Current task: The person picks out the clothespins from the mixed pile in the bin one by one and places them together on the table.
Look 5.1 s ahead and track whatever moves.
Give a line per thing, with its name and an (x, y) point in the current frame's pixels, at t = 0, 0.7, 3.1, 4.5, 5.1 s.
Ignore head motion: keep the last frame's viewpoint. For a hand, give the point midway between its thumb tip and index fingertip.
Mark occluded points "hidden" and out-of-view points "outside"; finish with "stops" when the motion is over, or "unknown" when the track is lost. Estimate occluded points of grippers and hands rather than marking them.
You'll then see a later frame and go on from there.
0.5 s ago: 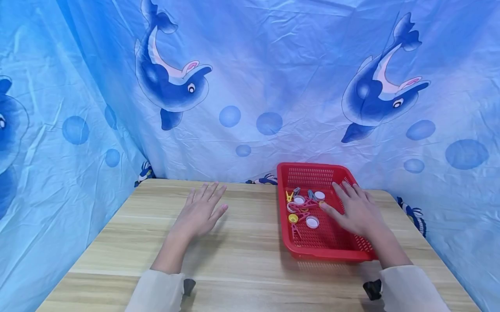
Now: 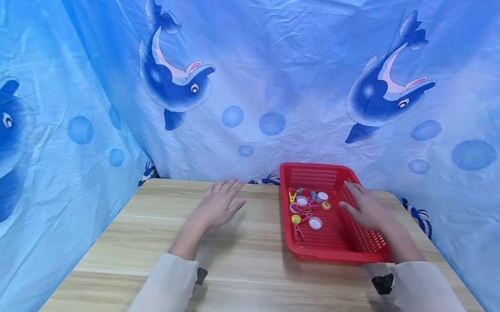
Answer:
pink clothespin: (298, 232) (298, 232) (312, 234) (323, 223) (305, 194)
left hand: (240, 191) (282, 194) (311, 232) (323, 224) (305, 197)
right hand: (340, 196) (360, 197) (374, 208) stops

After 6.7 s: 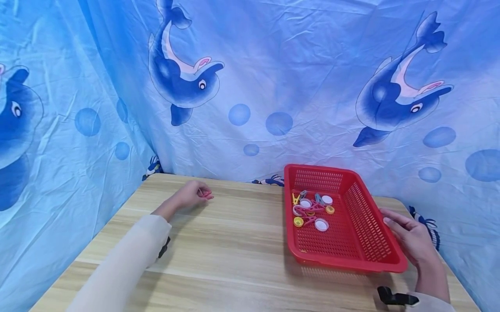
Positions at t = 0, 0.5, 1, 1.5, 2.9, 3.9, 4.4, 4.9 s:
pink clothespin: (206, 195) (183, 195) (175, 194) (174, 195) hidden (176, 197) stops
left hand: (203, 198) (177, 197) (170, 197) (169, 198) (235, 180) (309, 200) (307, 209) (307, 213)

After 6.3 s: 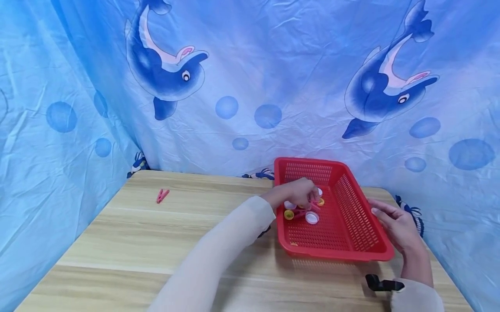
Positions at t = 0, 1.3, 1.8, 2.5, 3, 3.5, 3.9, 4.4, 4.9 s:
pink clothespin: (314, 206) (260, 170) (226, 173) (190, 182) (177, 193) (178, 198) (175, 197) stops
left hand: (312, 207) (258, 173) (223, 176) (185, 184) (170, 196) (170, 201) (167, 204) stops

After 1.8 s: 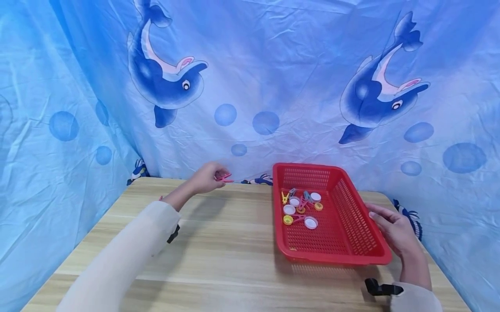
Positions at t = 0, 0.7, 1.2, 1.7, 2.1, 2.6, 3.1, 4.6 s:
pink clothespin: (225, 179) (190, 187) (177, 199) (178, 203) (175, 203) stops
left hand: (222, 181) (185, 189) (170, 202) (170, 207) (167, 209) (164, 209) (164, 211) (250, 183)

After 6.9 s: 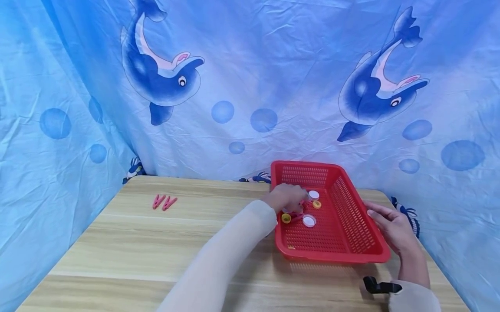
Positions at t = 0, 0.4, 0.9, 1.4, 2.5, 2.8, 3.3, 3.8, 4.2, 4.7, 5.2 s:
pink clothespin: (303, 202) (304, 203) (304, 203) (306, 200) (296, 190) (281, 188) (254, 190) (225, 192) (204, 188) (189, 185) (180, 191)
left hand: (301, 210) (297, 216) (302, 211) (306, 207) (290, 194) (276, 192) (249, 195) (220, 196) (199, 191) (182, 187) (173, 194)

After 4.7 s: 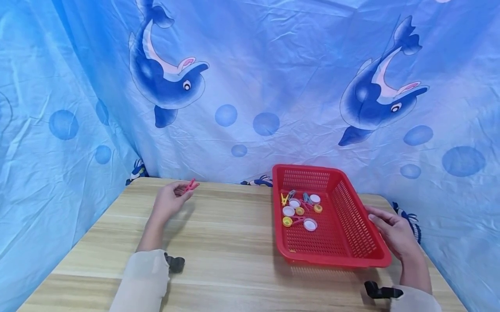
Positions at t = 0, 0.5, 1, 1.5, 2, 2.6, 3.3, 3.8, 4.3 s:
pink clothespin: (191, 186) (182, 192) (184, 201) (186, 206) stops
left hand: (185, 189) (176, 196) (176, 207) (177, 213) (177, 212) (175, 212) (176, 210) (180, 202) (202, 195)

